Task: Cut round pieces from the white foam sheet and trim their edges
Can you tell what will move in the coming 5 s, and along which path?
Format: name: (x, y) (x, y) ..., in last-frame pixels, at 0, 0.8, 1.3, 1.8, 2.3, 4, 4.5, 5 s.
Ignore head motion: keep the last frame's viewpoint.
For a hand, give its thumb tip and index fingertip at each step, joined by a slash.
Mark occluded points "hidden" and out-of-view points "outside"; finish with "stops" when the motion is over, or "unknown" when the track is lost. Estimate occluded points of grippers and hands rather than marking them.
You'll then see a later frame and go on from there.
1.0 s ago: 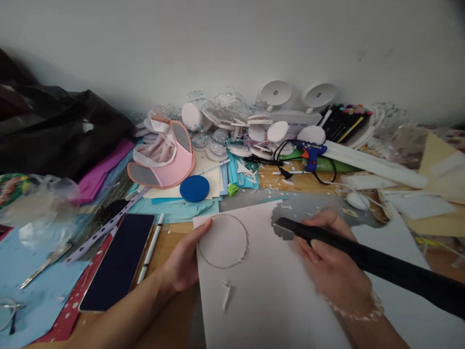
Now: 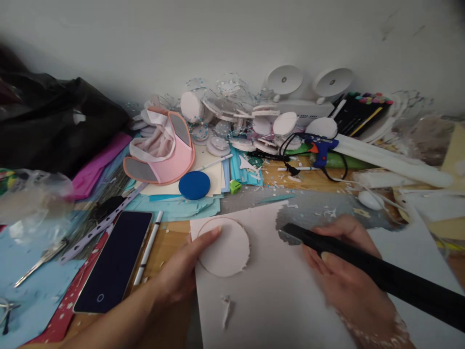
black utility knife: (372, 267) (320, 242) (319, 233) (309, 225) (285, 220) (383, 236) hidden hidden
large white foam sheet: (280, 315) (289, 323) (285, 322) (283, 327) (283, 331) hidden (277, 278) (283, 281)
white foam disc: (223, 247) (236, 262) (235, 258) (235, 257) (234, 256) (295, 178) (387, 282) (438, 275)
left hand: (221, 230)/(226, 227) (238, 253)/(240, 246) (237, 248)/(239, 246) (238, 247)/(236, 248) (238, 253)/(239, 255) unknown
right hand: (321, 252)/(322, 236) (266, 226)/(262, 201) (265, 226)/(270, 225) (252, 224)/(260, 224) (244, 225)/(254, 227) (316, 202)/(321, 186) outside/(461, 282) outside

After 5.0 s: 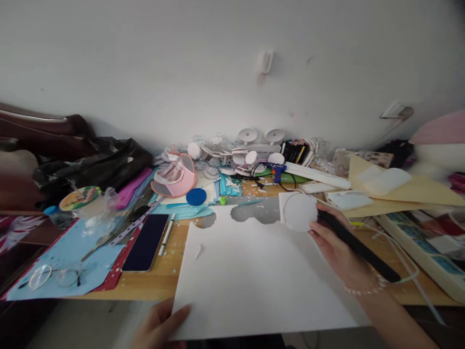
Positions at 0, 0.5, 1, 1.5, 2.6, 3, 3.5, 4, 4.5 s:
black utility knife: (350, 240) (283, 265) (273, 255) (275, 249) (257, 198) (252, 192) (249, 191) (238, 212) (237, 214)
white foam disc: (300, 212) (237, 247) (213, 258) (222, 269) (223, 226) (224, 225) (217, 215) (221, 216) (224, 217)
right hand: (311, 223)/(318, 208) (256, 251)/(257, 235) (273, 241)/(257, 235) (236, 284)/(235, 288) (256, 202)/(255, 202) (251, 198)/(250, 199) (250, 203)/(250, 195) (236, 224)/(239, 218) (233, 226)/(244, 226)

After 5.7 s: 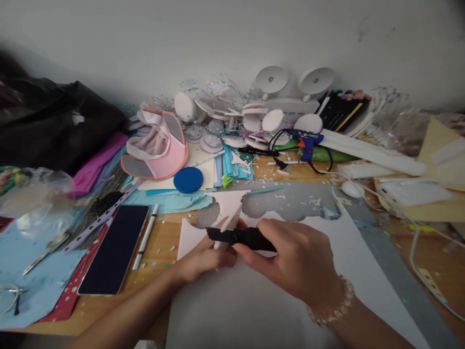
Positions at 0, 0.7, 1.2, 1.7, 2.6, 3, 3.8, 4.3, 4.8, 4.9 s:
black utility knife: (258, 238) (277, 248) (276, 242) (306, 226) (272, 260) (278, 252) (305, 201) (282, 227) (268, 270) (267, 268)
white foam disc: (227, 230) (229, 252) (230, 246) (223, 241) (231, 244) (230, 242) (214, 249) (227, 262) (232, 247) (233, 245)
left hand: (232, 262)/(243, 239) (230, 273)/(236, 272) (233, 268)/(236, 261) (216, 269)/(249, 239) (224, 283)/(238, 248) (225, 287)/(240, 248) (208, 269)/(242, 241) (215, 250)/(254, 235) (242, 290)/(251, 241) (242, 284)/(248, 244)
right hand: (239, 243)/(264, 242) (245, 252)/(280, 253) (249, 245)/(279, 246) (295, 223)/(317, 241) (247, 265)/(283, 267) (253, 255)/(289, 258) (285, 204)/(305, 222) (264, 227)/(290, 249) (241, 275)/(273, 273) (241, 275)/(272, 273)

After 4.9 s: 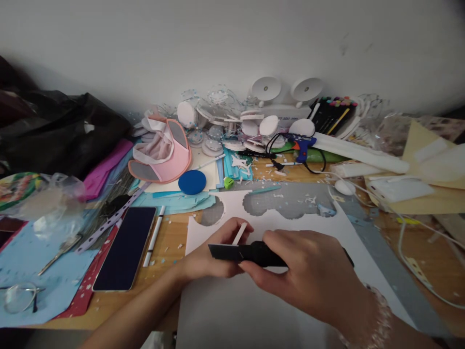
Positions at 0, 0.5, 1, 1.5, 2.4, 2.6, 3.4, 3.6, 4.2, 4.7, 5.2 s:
black utility knife: (269, 254) (276, 238) (315, 217) (282, 222) (269, 219) (271, 223) (273, 258) (276, 254) (286, 254) (277, 261) (278, 263)
white foam disc: (238, 238) (233, 237) (227, 241) (239, 245) (245, 240) (239, 244) (240, 258) (240, 260) (240, 248) (241, 247) (242, 252)
left hand: (248, 271)/(251, 236) (237, 265)/(242, 236) (218, 230)/(262, 231) (235, 228)/(250, 232) (259, 267)/(243, 213) (256, 269)/(242, 219) (247, 285)/(242, 238) (245, 290)/(241, 241) (254, 275)/(250, 212) (250, 276)/(252, 218) (241, 285)/(247, 237)
right hand: (247, 260)/(274, 259) (254, 244)/(282, 245) (300, 217)/(307, 229) (265, 224)/(268, 224) (250, 223)/(257, 230) (261, 228)/(269, 237) (253, 267)/(278, 263) (259, 258)/(281, 256) (271, 257)/(288, 255) (259, 269)/(282, 261) (261, 272)/(286, 261)

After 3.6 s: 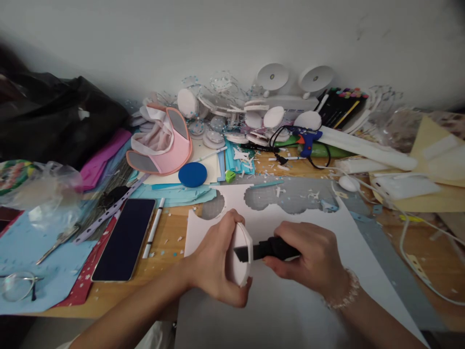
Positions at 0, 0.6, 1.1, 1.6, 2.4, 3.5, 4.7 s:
black utility knife: (279, 249) (289, 249) (279, 256) (281, 258) (286, 216) (268, 235) (270, 239)
white foam disc: (241, 254) (241, 243) (243, 242) (243, 247) (246, 218) (237, 227) (233, 227)
left hand: (246, 284)/(243, 235) (255, 269)/(252, 206) (252, 271)/(255, 212) (242, 279)/(249, 231) (248, 241)/(234, 188) (234, 201)/(237, 217) (230, 201)/(230, 216)
right hand: (262, 252)/(283, 251) (274, 252)/(290, 250) (261, 264)/(284, 256) (263, 267)/(288, 256) (259, 216)/(266, 222) (256, 245)/(268, 234) (260, 245)/(270, 235)

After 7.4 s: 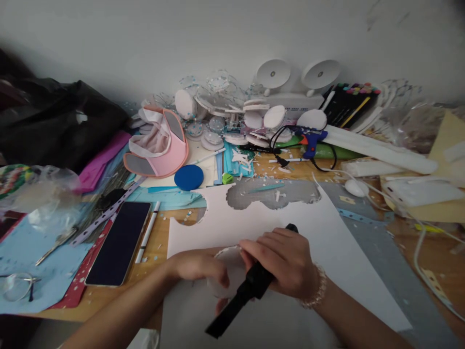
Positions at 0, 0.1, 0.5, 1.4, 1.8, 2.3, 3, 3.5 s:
black utility knife: (258, 279) (257, 271) (286, 204) (249, 249) (268, 219) (254, 265) (262, 238) (248, 247)
white foam disc: (227, 270) (227, 269) (224, 240) (227, 232) (223, 239) (230, 256) (230, 248) (228, 239)
left hand: (229, 289)/(255, 294) (231, 292)/(259, 289) (222, 275)/(252, 229) (230, 254)/(240, 215) (220, 271)/(243, 226) (240, 292)/(230, 299) (226, 278)/(250, 258) (227, 265)/(244, 233)
right hand: (244, 257)/(243, 251) (250, 252)/(251, 249) (270, 209)/(281, 201) (231, 255)/(257, 251) (254, 221)/(272, 226) (234, 268)/(244, 244) (248, 241)/(260, 235) (233, 252)/(255, 247)

